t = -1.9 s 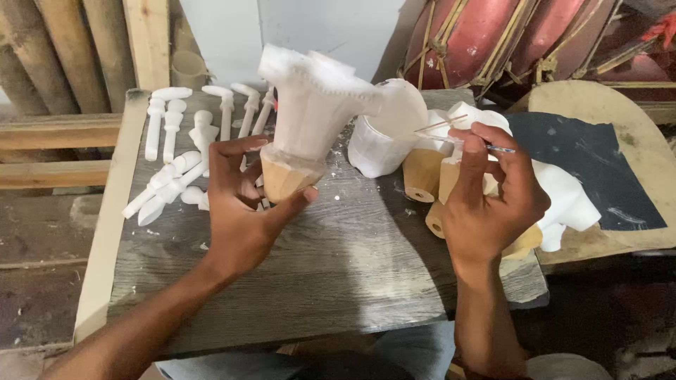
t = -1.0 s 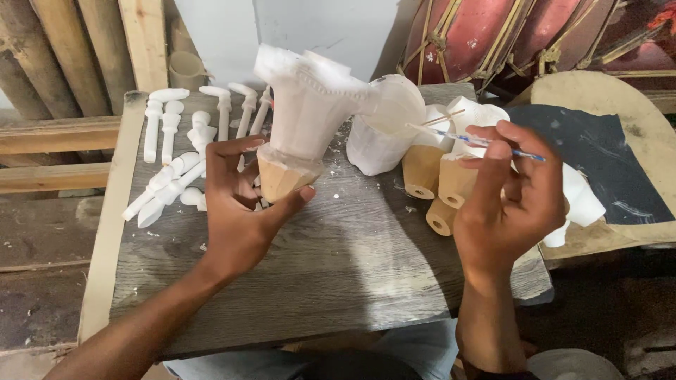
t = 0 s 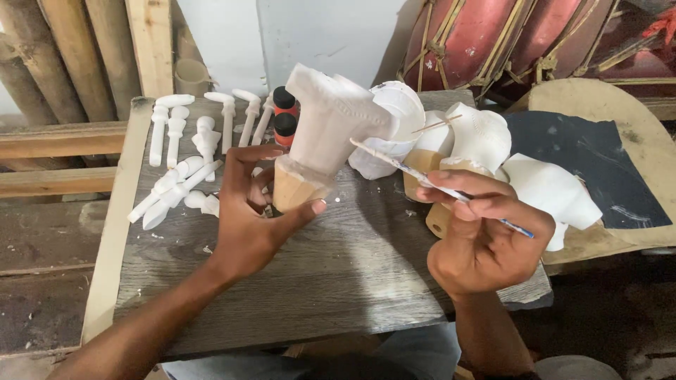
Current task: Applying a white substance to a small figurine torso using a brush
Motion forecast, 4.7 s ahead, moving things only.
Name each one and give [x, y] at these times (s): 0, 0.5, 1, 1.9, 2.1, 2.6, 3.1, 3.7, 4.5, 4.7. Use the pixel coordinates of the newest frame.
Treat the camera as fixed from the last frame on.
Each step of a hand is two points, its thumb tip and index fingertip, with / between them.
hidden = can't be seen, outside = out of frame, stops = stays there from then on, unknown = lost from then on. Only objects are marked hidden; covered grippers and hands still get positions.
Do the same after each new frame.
thin blue-handled paintbrush: [441, 188] [422, 208] [391, 198] [387, 202] [385, 197] [392, 191] [373, 205] [381, 198] [382, 198] [368, 208]
right hand: [468, 200]/[489, 208] [438, 213]/[467, 228] [423, 226]/[436, 235] [413, 229]/[435, 251] [418, 228]/[430, 247] [420, 224]/[433, 249] [404, 232]/[421, 251] [411, 233]/[422, 252] [406, 231]/[419, 249] [395, 237]/[407, 253]

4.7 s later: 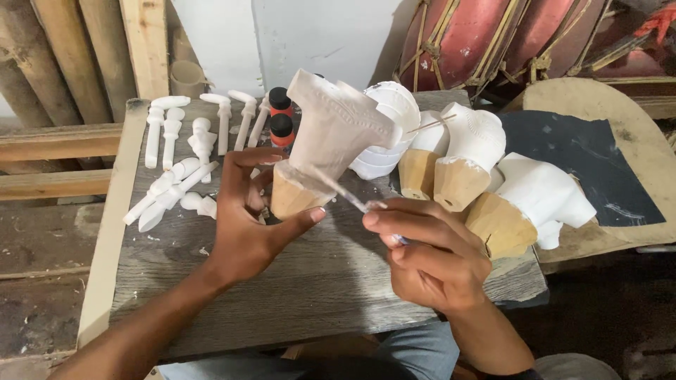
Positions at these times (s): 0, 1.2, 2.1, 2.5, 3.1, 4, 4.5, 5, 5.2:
thin blue-handled paintbrush: [362, 207] [379, 200] [407, 187] [407, 185] [392, 199] [398, 190] [398, 184] [391, 192] [389, 193]
right hand: [389, 236]/[402, 251] [403, 232]/[419, 246] [435, 217]/[457, 239] [436, 223]/[454, 240] [425, 228]/[442, 249] [424, 223]/[432, 244] [424, 219]/[432, 245] [414, 229]/[426, 246] [419, 223]/[432, 240]

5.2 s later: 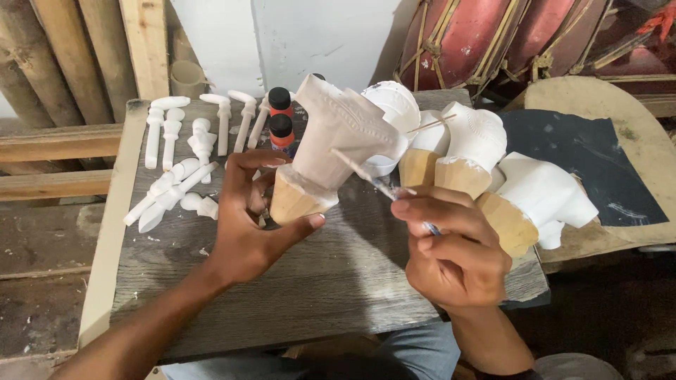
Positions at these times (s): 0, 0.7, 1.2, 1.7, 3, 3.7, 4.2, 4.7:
white-coated wooden figurine torso: [328, 148] [321, 142] [331, 150] [329, 151] [317, 142] [291, 142] stops
thin blue-handled paintbrush: [388, 193] [384, 200] [402, 183] [382, 201] [469, 190] [404, 131] [424, 132] [451, 134]
left hand: [319, 220]/[281, 163] [313, 216]/[277, 163] [322, 223]/[282, 166] [322, 223]/[281, 167] [314, 213]/[270, 157] [302, 207]/[255, 161] [305, 203]/[256, 156] [303, 200]/[255, 158]
right hand: [417, 224]/[431, 241] [417, 231]/[430, 250] [420, 220]/[428, 245] [412, 235]/[424, 252] [487, 208]/[502, 227] [396, 138]/[390, 118] [465, 140]/[451, 131] [502, 148]/[493, 139]

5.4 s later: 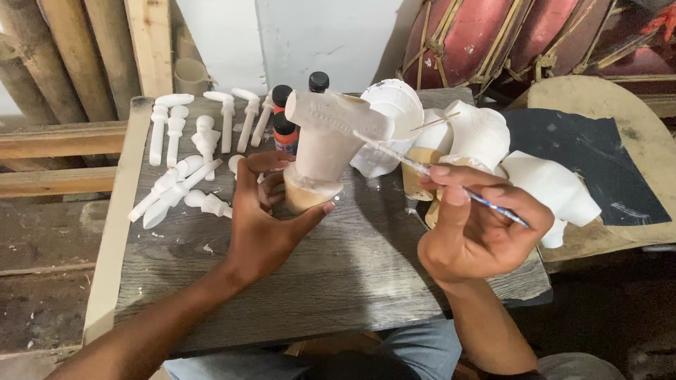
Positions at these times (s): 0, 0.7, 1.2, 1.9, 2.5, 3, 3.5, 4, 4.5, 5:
thin blue-handled paintbrush: [441, 178] [431, 185] [424, 182] [435, 173] [436, 184] [444, 182] [437, 176] [426, 185] [422, 181] [439, 177]
right hand: [461, 183]/[496, 196] [445, 197]/[457, 200] [441, 200]/[455, 204] [451, 188]/[459, 203] [454, 200]/[467, 215] [463, 201]/[473, 211] [460, 200]/[474, 213] [447, 209]/[466, 219] [448, 217]/[461, 227] [456, 204]/[466, 215]

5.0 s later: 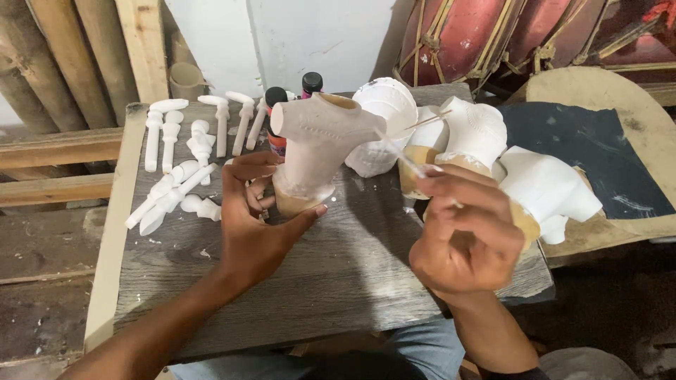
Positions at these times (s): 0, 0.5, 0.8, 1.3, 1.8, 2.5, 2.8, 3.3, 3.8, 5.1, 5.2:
white-coated wooden figurine torso: [314, 150] [311, 148] [314, 150] [316, 150] [316, 151] [315, 150] [312, 148] [305, 143] [302, 139] [307, 145] [310, 144]
thin blue-handled paintbrush: [427, 177] [425, 179] [387, 191] [396, 190] [410, 187] [402, 182] [388, 186] [366, 202] [418, 172] [431, 187] [430, 189]
left hand: [323, 212]/[272, 164] [321, 210]/[270, 160] [323, 211]/[272, 162] [322, 211]/[273, 164] [322, 212]/[273, 164] [321, 209]/[271, 162] [319, 208]/[268, 158] stops
right hand: [444, 205]/[454, 217] [447, 204]/[460, 217] [414, 233]/[419, 233] [428, 227]/[443, 236] [435, 212]/[450, 224] [422, 225]/[428, 224] [412, 220]/[416, 234] [397, 233]/[402, 240] [442, 213]/[452, 225] [455, 219]/[467, 228] [455, 219]/[467, 229]

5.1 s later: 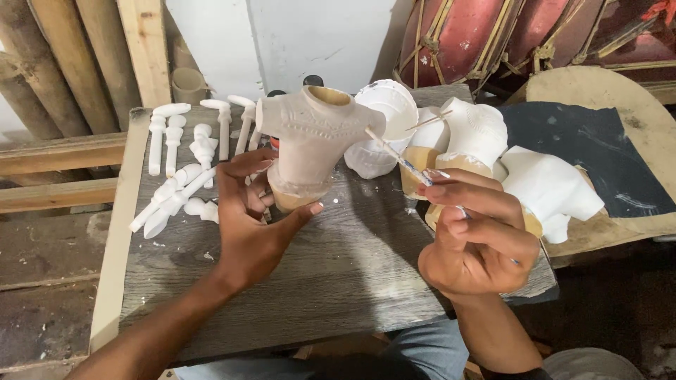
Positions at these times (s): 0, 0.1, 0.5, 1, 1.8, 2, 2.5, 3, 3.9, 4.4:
white-coated wooden figurine torso: [309, 147] [312, 147] [314, 149] [317, 150] [320, 151] [321, 152] [319, 152] [315, 151] [321, 159] [320, 158]
thin blue-handled paintbrush: [433, 187] [432, 189] [406, 194] [395, 209] [434, 206] [430, 197] [459, 194] [461, 197] [446, 226] [440, 221]
left hand: [316, 209]/[265, 159] [317, 208]/[267, 159] [320, 209]/[268, 161] [321, 210]/[269, 161] [321, 211]/[268, 158] [322, 213]/[266, 158] [320, 211]/[267, 159] [311, 207]/[263, 169] [307, 198]/[271, 183] [304, 192]/[273, 179]
right hand: [457, 218]/[469, 227] [457, 219]/[469, 228] [437, 228]/[449, 234] [428, 246]/[429, 248] [460, 234]/[484, 249] [457, 228]/[476, 238] [488, 215]/[497, 227] [487, 219]/[499, 238] [486, 267]/[509, 268] [475, 247]/[497, 259]

